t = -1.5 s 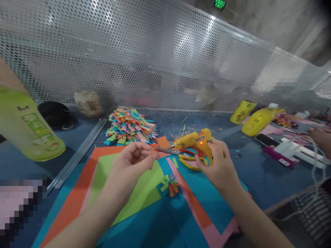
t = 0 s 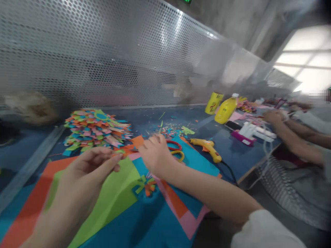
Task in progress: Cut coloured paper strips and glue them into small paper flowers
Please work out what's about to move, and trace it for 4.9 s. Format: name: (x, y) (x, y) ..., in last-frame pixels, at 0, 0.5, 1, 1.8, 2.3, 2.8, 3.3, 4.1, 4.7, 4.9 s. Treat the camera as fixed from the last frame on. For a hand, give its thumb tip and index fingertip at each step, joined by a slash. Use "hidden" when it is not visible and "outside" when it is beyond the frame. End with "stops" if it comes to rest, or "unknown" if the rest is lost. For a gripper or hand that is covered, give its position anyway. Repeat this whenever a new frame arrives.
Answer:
small multicoloured paper flower: (146, 186) (146, 186) (145, 184) (140, 166) (147, 156) (143, 161) (141, 164) stops
short orange paper strip: (120, 153) (121, 155) (122, 154) (120, 152) (123, 152) (122, 154) (119, 154) (122, 155) (128, 162) (128, 162)
left hand: (124, 156)/(112, 153) (120, 156)/(111, 154) (121, 158)/(112, 155) (115, 154)/(106, 153) (118, 154)/(109, 153) (119, 155)/(111, 154) (115, 154)/(106, 156) (120, 158)/(112, 155) (129, 164)/(123, 163) (131, 166)/(123, 164)
right hand: (145, 151)/(143, 151) (145, 187)/(135, 176) (149, 199)/(133, 178) (142, 158)/(142, 161) (148, 149)/(147, 152) (142, 157)/(142, 154) (141, 168)/(140, 153) (140, 168)/(143, 155) (140, 168)/(140, 157) (140, 169)/(140, 157)

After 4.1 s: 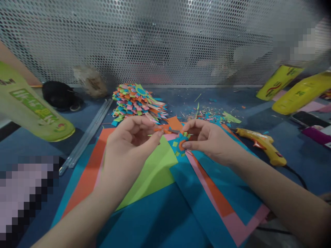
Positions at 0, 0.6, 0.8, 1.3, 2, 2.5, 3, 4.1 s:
small multicoloured paper flower: (182, 145) (182, 145) (182, 145) (182, 144) (178, 140) (177, 145) (175, 144) (174, 144)
short orange paper strip: (163, 129) (170, 138) (171, 138) (170, 139) (175, 152) (172, 160) hidden hidden
left hand: (161, 132)/(155, 127) (171, 141)/(165, 138) (173, 143)/(166, 139) (174, 143)/(168, 139) (168, 138)/(166, 137) (177, 147)/(171, 136) (177, 147)/(170, 134) (181, 151)/(174, 136)
right hand: (181, 147)/(184, 133) (182, 147)/(183, 134) (182, 148)/(183, 135) (182, 147)/(183, 135) (189, 147)/(186, 151) (194, 156)/(184, 158) (189, 157)/(185, 159) (189, 162)/(187, 167)

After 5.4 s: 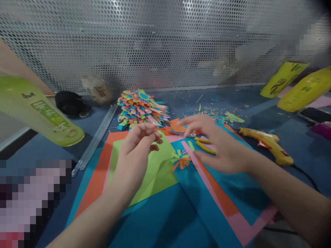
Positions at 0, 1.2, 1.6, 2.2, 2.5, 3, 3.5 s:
left hand: (159, 135)/(157, 130) (159, 138)/(160, 132) (160, 139)/(161, 133) (178, 155)/(179, 147) (181, 180)/(178, 169) (178, 178)/(177, 166) (174, 158)/(176, 159)

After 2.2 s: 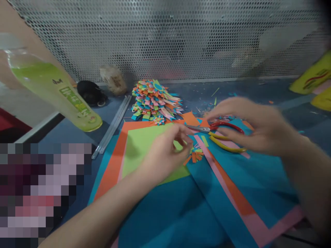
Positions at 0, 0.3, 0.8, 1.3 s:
small multicoloured paper flower: (195, 154) (197, 153) (198, 150) (198, 147)
left hand: (192, 146)/(194, 139) (192, 171)/(191, 160) (190, 169)/(190, 157) (188, 149)/(189, 150)
right hand: (214, 137)/(204, 132) (204, 155)/(194, 153) (199, 160)/(188, 142) (204, 150)/(189, 133)

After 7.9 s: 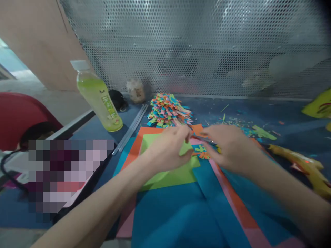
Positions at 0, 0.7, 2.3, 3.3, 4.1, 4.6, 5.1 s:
yellow hot glue gun: (304, 165) (304, 165) outside (224, 119) (229, 118) stops
small multicoloured paper flower: (201, 152) (204, 147) (192, 138) (183, 128) stops
left hand: (192, 148)/(189, 144) (191, 146)/(193, 147) (193, 138)/(185, 138) (183, 128)/(178, 132) stops
right hand: (204, 146)/(200, 138) (204, 153)/(200, 144) (309, 143)/(329, 164) (219, 139)/(234, 121) (225, 135)/(236, 121) (225, 134)/(235, 122) (226, 133)/(234, 123)

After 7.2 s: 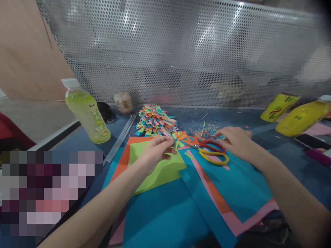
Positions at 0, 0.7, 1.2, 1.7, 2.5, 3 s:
small multicoloured paper flower: (179, 141) (179, 140) (183, 143) (186, 144) stops
short orange paper strip: hidden (192, 145) (194, 148) (198, 151) (194, 148) (194, 146)
left hand: (178, 139)/(173, 143) (177, 139)/(176, 142) (181, 142)/(180, 145) (184, 144)/(183, 146) stops
right hand: (215, 138)/(216, 140) (194, 150)/(194, 154) (196, 150)/(196, 157) (196, 150)/(203, 162) stops

